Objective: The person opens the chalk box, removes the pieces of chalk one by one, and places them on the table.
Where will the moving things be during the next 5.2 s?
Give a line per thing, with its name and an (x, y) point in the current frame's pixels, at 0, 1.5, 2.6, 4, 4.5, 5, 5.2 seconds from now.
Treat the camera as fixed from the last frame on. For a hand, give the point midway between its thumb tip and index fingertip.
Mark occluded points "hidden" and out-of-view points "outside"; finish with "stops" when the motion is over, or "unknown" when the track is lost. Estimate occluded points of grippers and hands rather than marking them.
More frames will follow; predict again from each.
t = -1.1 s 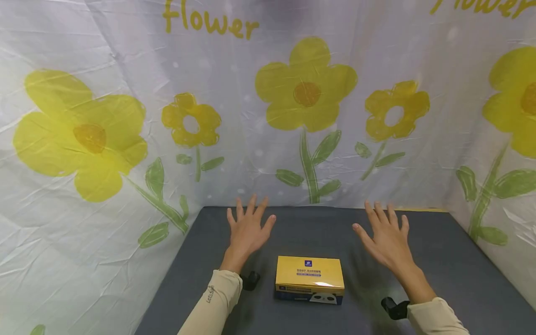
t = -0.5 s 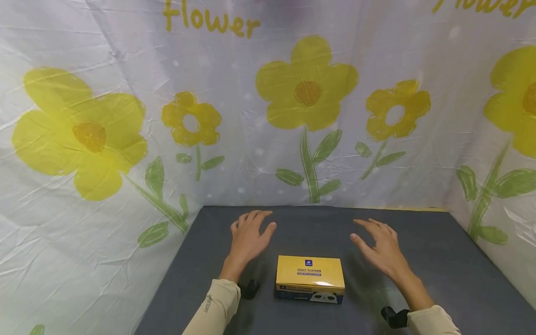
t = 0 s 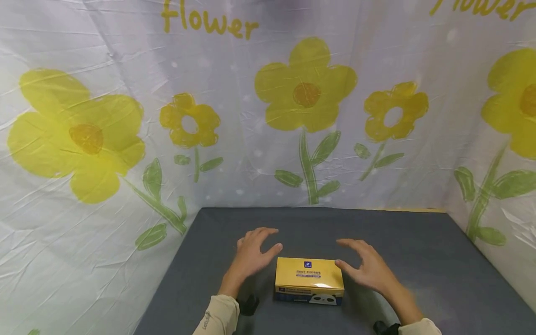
left hand: (276, 238) (283, 274) stops
right hand: (330, 251) (310, 274) (300, 273) (300, 273) (300, 272) (301, 269) (308, 269)

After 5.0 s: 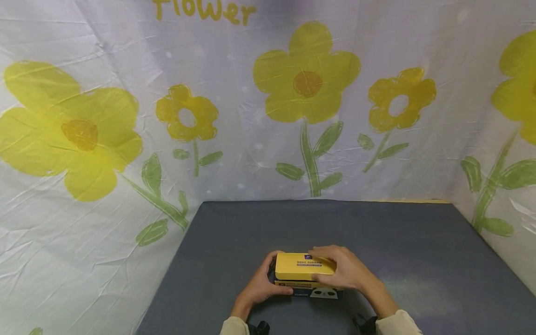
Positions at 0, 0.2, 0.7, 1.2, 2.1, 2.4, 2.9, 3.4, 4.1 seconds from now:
right hand: (304, 263) (311, 263) (335, 266) (338, 274) (331, 252) (326, 244) (326, 239) (326, 241) (329, 243)

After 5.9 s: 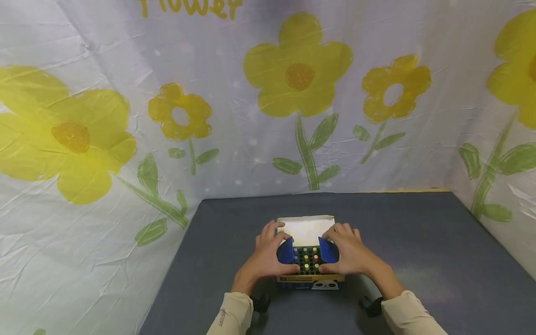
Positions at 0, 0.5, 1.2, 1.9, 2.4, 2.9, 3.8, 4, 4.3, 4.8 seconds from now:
left hand: (290, 253) (277, 243) (263, 262) (270, 266) (268, 266) (269, 259) (280, 254) stops
right hand: (315, 253) (323, 244) (345, 260) (336, 263) (335, 261) (341, 259) (330, 251) (327, 251) (321, 253) (316, 256)

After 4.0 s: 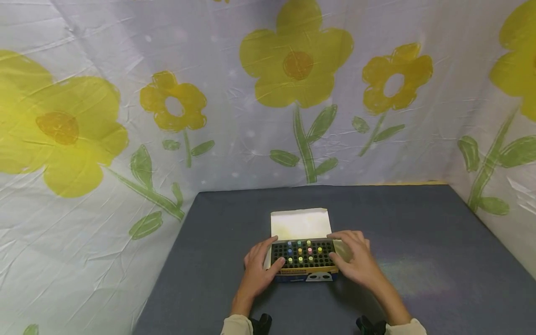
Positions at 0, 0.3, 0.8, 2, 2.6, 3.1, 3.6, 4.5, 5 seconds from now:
yellow chalk stick: (320, 250) (320, 250) (320, 250) (319, 250) (321, 244) (329, 246) (341, 249) (375, 262) (378, 278)
right hand: (323, 244) (317, 246) (313, 249) (311, 248) (316, 236) (323, 233) (333, 234) (366, 246) (368, 262)

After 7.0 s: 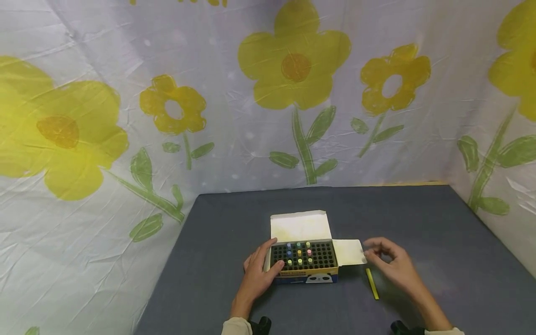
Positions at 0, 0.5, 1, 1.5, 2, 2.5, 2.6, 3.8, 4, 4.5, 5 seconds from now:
pale green chalk stick: (310, 262) (310, 262) (310, 262) (310, 262) (310, 262) (310, 263) (310, 263) (310, 260) (311, 258) (314, 253) (326, 254)
right hand: (359, 248) (338, 249) (319, 251) (309, 257) (303, 262) (302, 264) (302, 264) (304, 253) (304, 250) (311, 242) (323, 241)

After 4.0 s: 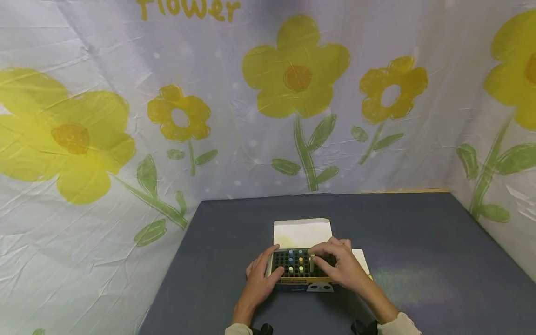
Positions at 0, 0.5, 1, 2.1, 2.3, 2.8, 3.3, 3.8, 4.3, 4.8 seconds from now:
pale green chalk stick: (312, 264) (316, 259) (328, 260) (358, 263) (365, 265) (382, 282) (383, 289) stops
right hand: (306, 256) (312, 248) (325, 247) (355, 248) (361, 250) (371, 264) (370, 271) (367, 275) (366, 275) (366, 261)

